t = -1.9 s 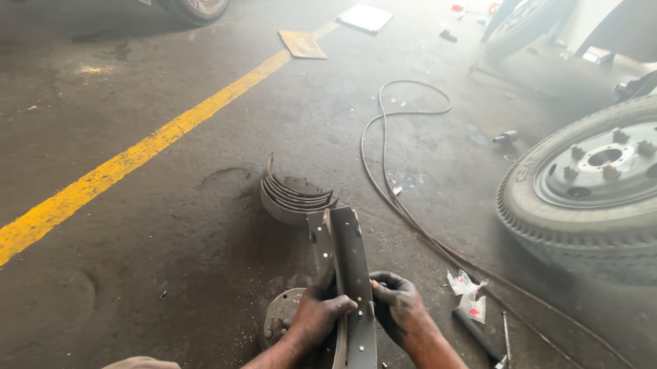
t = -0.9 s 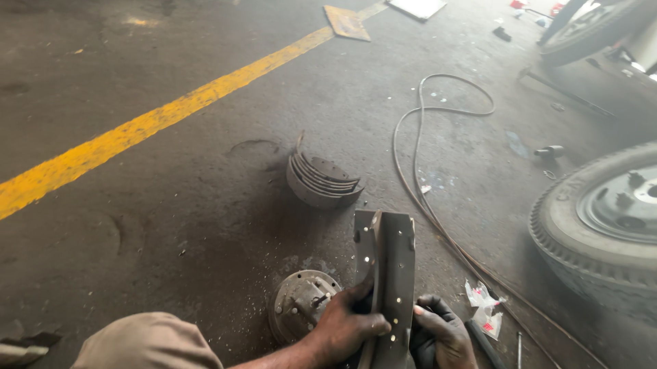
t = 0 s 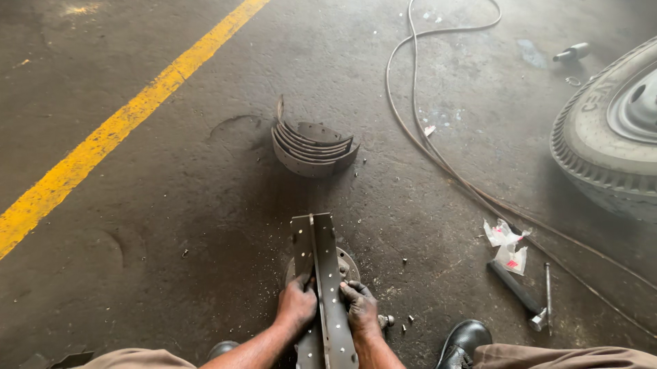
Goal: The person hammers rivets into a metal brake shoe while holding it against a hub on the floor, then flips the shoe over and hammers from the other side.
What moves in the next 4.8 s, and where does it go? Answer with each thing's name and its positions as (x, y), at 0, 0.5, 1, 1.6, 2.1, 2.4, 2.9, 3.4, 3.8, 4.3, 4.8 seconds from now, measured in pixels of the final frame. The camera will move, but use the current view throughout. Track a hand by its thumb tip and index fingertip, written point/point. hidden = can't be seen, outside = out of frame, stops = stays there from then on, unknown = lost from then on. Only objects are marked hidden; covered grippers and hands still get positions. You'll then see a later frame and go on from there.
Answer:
curved metal brake shoe: (321, 295) (327, 291) (330, 283) (332, 281) (333, 283) (332, 285) (333, 285) (308, 289) (320, 277) (357, 285) (396, 310)
ball-peen hammer: (386, 328) (383, 342) (395, 305) (368, 304) (364, 296) (362, 307) (365, 307) (379, 326) (388, 322) stops
left hand: (311, 286)/(309, 275) (314, 280)/(315, 262) (316, 280)/(318, 261) (321, 278)/(321, 259) (320, 282)/(321, 262) (324, 280)/(322, 264) (321, 282)/(322, 264) (314, 270)/(303, 269) (326, 280)/(300, 268) (361, 311)/(341, 282) (398, 356)/(392, 326)
right hand: (344, 285)/(347, 283) (375, 340)/(394, 332) (393, 316)/(399, 307) (375, 320)/(377, 301) (375, 304)/(378, 303) (375, 317)/(380, 293) (368, 323)/(371, 311) (380, 313)/(376, 331) (410, 316)/(415, 316) (406, 268)/(402, 268) (423, 296)/(415, 287)

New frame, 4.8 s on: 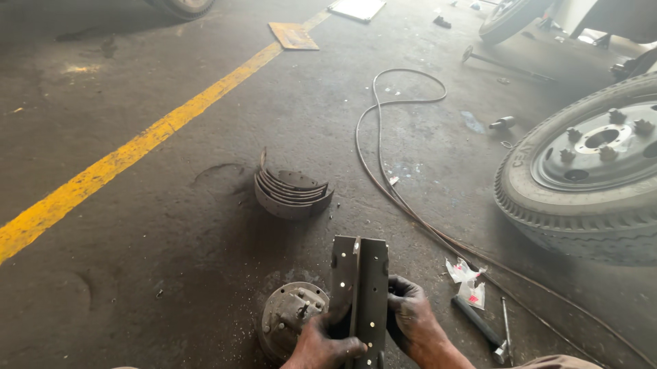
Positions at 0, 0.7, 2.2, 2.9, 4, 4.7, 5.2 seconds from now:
curved metal brake shoe: (357, 307) (356, 301) (294, 321) (294, 318) (299, 314) (299, 312) (288, 314)
ball-peen hammer: (354, 340) (354, 340) (354, 340) (354, 357) (341, 298) (330, 313) (358, 343)
left hand: (359, 345)/(355, 326) (352, 341)/(348, 318) (299, 329)/(283, 316) (302, 328)/(285, 316) (302, 328)/(298, 323) (300, 325)/(296, 319) (293, 324)/(285, 310)
right hand: (378, 293)/(372, 286) (386, 287)/(388, 275) (315, 297)/(315, 299) (351, 363)/(354, 365) (345, 326)/(353, 333) (342, 335)/(349, 340) (350, 351)/outside

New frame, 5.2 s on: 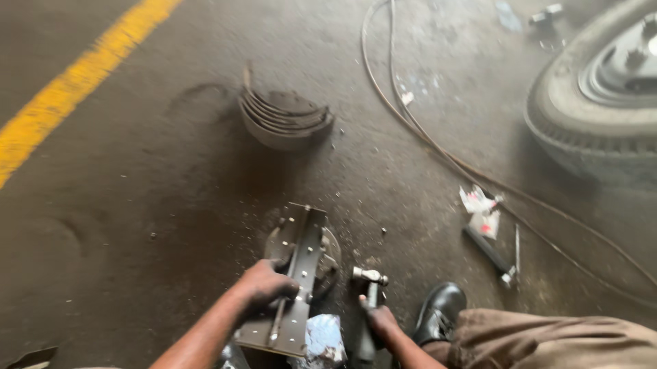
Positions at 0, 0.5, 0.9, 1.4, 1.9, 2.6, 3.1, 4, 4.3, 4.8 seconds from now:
curved metal brake shoe: (293, 279) (298, 276) (311, 278) (372, 288) (382, 285) (367, 285) (303, 316) (292, 298) (290, 294) (285, 280)
left hand: (297, 293)/(289, 272) (301, 287)/(293, 264) (312, 301)/(304, 270) (352, 358)/(348, 299) (356, 352)/(351, 293) (358, 352)/(348, 296) (320, 347)/(308, 316) (296, 317)/(291, 307) (293, 307)/(289, 304) (282, 288)/(279, 293)
right hand: (363, 297)/(367, 317) (395, 298)/(400, 296) (360, 240)/(357, 238) (412, 253)/(402, 240) (429, 247)/(428, 226) (414, 247)/(413, 240) (326, 276)/(334, 275) (344, 265)/(346, 270) (362, 302)/(370, 308) (365, 293)/(373, 292)

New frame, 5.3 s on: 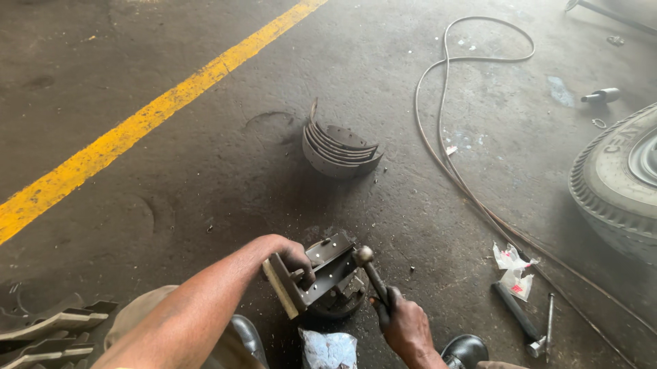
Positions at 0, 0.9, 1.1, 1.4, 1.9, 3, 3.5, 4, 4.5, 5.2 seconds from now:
curved metal brake shoe: (316, 272) (314, 271) (319, 271) (321, 274) (315, 281) (326, 276) (314, 262) (325, 255) (328, 262) (341, 278)
ball-peen hammer: (379, 287) (359, 278) (362, 279) (377, 281) (377, 299) (464, 315) (444, 268) (424, 260) (497, 293) (545, 287)
left hand: (311, 282)/(305, 285) (312, 279)/(309, 272) (314, 281)/(307, 282) (316, 284)/(308, 287) (310, 290)/(306, 290) (323, 252)/(313, 242) (300, 256)/(293, 245) (316, 245)/(298, 235) (317, 259)/(296, 261) (326, 243)/(321, 234)
right hand: (377, 300)/(385, 301) (369, 301)/(380, 302) (372, 296)/(382, 305) (374, 294)/(385, 310) (371, 309)/(381, 308) (343, 317)/(348, 303) (348, 298)/(354, 292) (363, 288)/(360, 291) (386, 293)/(392, 295) (397, 271)/(412, 274)

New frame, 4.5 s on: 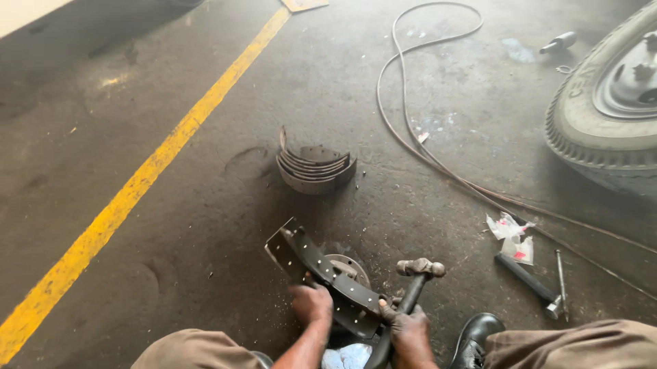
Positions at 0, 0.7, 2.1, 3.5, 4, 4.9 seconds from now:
curved metal brake shoe: (323, 282) (336, 296) (331, 297) (336, 297) stops
ball-peen hammer: (407, 303) (407, 268) (408, 275) (360, 304) (367, 287) (355, 302)
left hand: (315, 281)/(296, 287) (309, 268)/(303, 259) (308, 294)/(305, 287) (313, 295)/(306, 287) stops
right hand: (381, 300)/(391, 299) (387, 276)/(403, 275) (398, 283)/(396, 283) (360, 313)/(372, 315) (365, 303)/(374, 312) (359, 313)/(368, 314)

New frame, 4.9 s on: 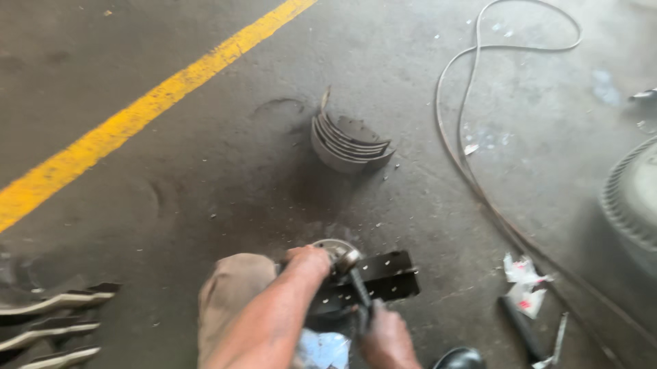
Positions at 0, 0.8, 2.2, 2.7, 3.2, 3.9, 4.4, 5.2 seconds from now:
curved metal brake shoe: (344, 284) (358, 281) (348, 290) (353, 292) (356, 286) (355, 284) (357, 283) (358, 289)
ball-peen hammer: (362, 293) (416, 352) (432, 295) (435, 255) (390, 299) (389, 288) (387, 302) (374, 304)
left hand: (324, 272)/(320, 260) (343, 299)/(340, 299) (309, 263)/(303, 255) (334, 274)/(320, 270) (332, 276)/(320, 268) (323, 273)/(319, 266) stops
right hand: (364, 306)/(372, 309) (383, 337)/(380, 332) (410, 307)/(417, 302) (418, 262)/(431, 269) (388, 315)/(392, 319) (386, 298)/(384, 311) (382, 309)/(383, 319) (377, 313)/(381, 324)

